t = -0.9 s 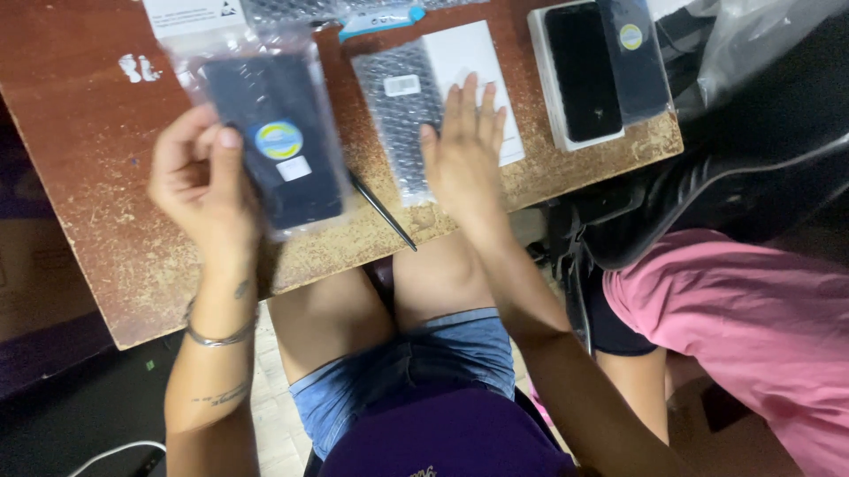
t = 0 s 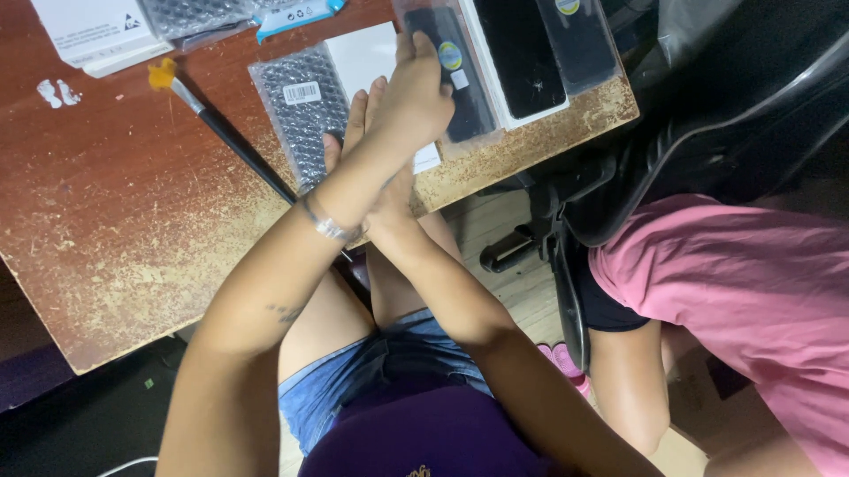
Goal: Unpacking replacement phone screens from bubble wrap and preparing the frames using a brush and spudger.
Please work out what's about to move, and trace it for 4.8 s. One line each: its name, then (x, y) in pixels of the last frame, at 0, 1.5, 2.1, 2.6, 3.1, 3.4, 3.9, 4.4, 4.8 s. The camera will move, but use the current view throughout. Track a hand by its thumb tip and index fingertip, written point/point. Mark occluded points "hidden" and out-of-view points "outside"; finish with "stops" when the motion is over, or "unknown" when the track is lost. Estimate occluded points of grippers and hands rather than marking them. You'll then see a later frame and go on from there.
bagged phone screen with round sticker and white label: (451, 73) (382, 81) stops
black phone screen frame with orange flex cable: hidden outside (230, 44) (130, 28) (36, 38) (85, 74) (121, 109) outside outside
clear plastic sleeve with round sticker: hidden outside (217, 39) (118, 8) outside outside (120, 135) (126, 162) (110, 200)
left hand: (440, 84)/(412, 26) (199, 123)/(221, 125) (121, 113)/(214, 117) (165, 141)/(182, 109) (20, 122)/(25, 94) (29, 121)/(37, 95) (42, 135)/(60, 116) outside unknown
right hand: (331, 152)/(358, 95) outside outside outside outside (375, 83)/(383, 46) (191, 251)/(190, 251) (202, 266)/(183, 267) (178, 270)/(135, 236)

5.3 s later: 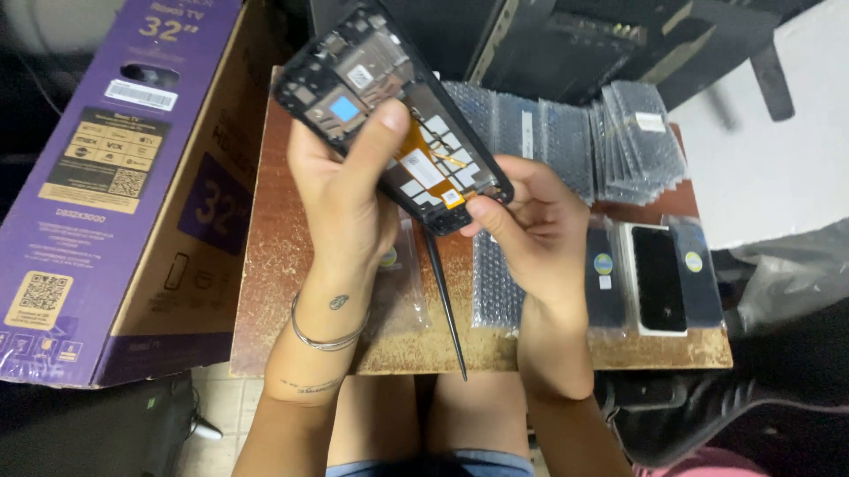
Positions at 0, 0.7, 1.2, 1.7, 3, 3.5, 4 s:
black phone screen frame with orange flex cable: (393, 122) (338, 110) (316, 117) (290, 149) (575, 165) (572, 161) (568, 150)
black-handled brush with yellow bristles: (439, 278) (439, 278) (452, 278) (711, 202) (629, 177) (627, 177) (622, 195)
left hand: (397, 113)/(370, 84) (396, 132)/(375, 92) (370, 132)/(327, 82) (391, 173)/(356, 109) (515, 203)/(560, 141) (522, 197)/(557, 142) (512, 186)/(551, 129)
right hand: (473, 203)/(486, 162) (465, 212)/(449, 213) (425, 235)/(410, 216) (729, 237)/(718, 245) (602, 203)/(587, 206) (577, 201)/(553, 222) (581, 207)/(565, 220)

